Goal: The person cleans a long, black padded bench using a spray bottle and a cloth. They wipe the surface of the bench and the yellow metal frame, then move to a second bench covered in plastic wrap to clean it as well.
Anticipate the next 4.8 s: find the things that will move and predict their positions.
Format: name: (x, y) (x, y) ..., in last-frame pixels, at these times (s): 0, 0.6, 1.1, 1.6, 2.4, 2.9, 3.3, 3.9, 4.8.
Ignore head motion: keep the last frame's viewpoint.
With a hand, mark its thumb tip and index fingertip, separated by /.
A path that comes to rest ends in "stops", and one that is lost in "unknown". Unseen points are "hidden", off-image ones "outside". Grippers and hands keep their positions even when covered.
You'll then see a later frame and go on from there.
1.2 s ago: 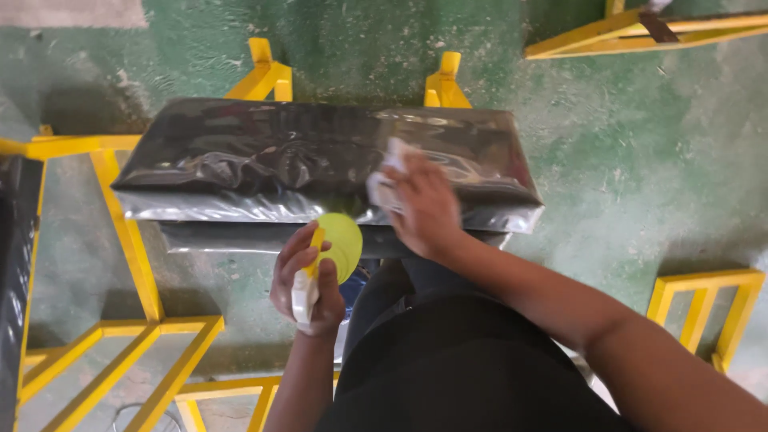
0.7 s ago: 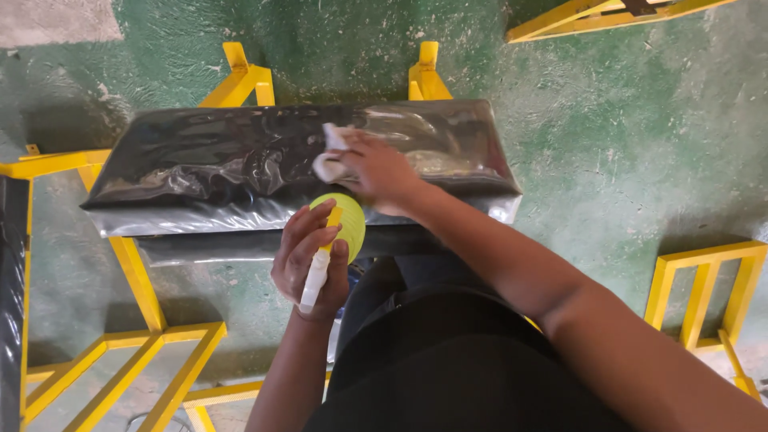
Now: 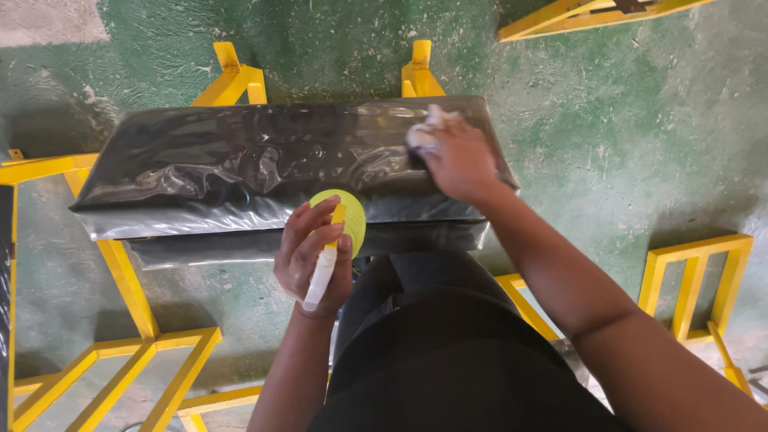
yellow-green spray bottle: (332, 233) (350, 208) (344, 191) (343, 191) (360, 176) (361, 183) (380, 204) (403, 230) (507, 238)
white cleaning cloth: (427, 131) (329, 128) (465, 114) (324, 113) (455, 92) (422, 124) (413, 160) (483, 158) (520, 163)
left hand: (348, 231)/(335, 227) (366, 202)/(354, 193) (357, 186)/(346, 177) (359, 183)/(347, 174) (373, 165)/(363, 153) (373, 171)/(363, 161) (390, 193)/(382, 185) (413, 217)/(411, 208) (517, 236)/(524, 234)
right hand: (422, 152)/(424, 128) (336, 151)/(326, 125) (465, 130)/(465, 108) (321, 137)/(315, 111) (450, 97)/(445, 93) (425, 145)/(431, 108) (417, 191)/(412, 156) (475, 179)/(486, 153) (523, 175)/(514, 173)

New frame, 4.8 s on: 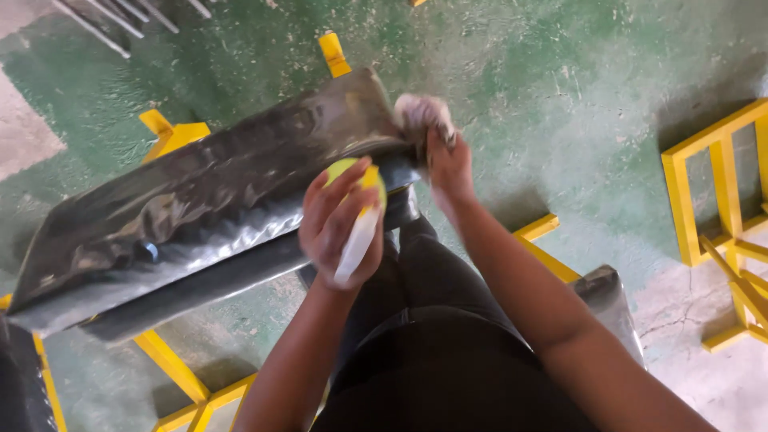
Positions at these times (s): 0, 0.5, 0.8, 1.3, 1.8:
yellow-green spray bottle: (359, 202) (373, 169) (377, 169) (380, 163) (382, 156)
white cleaning cloth: (424, 118) (413, 145) (380, 80) (385, 83) (398, 109)
left hand: (376, 195)/(367, 191) (377, 180)/(366, 179) (391, 184)/(387, 189) (397, 179)/(393, 180) (419, 174)/(403, 170)
right hand: (431, 128)/(422, 130) (419, 160)/(412, 160) (378, 89)/(372, 72) (386, 94)/(382, 83) (402, 125)/(394, 111)

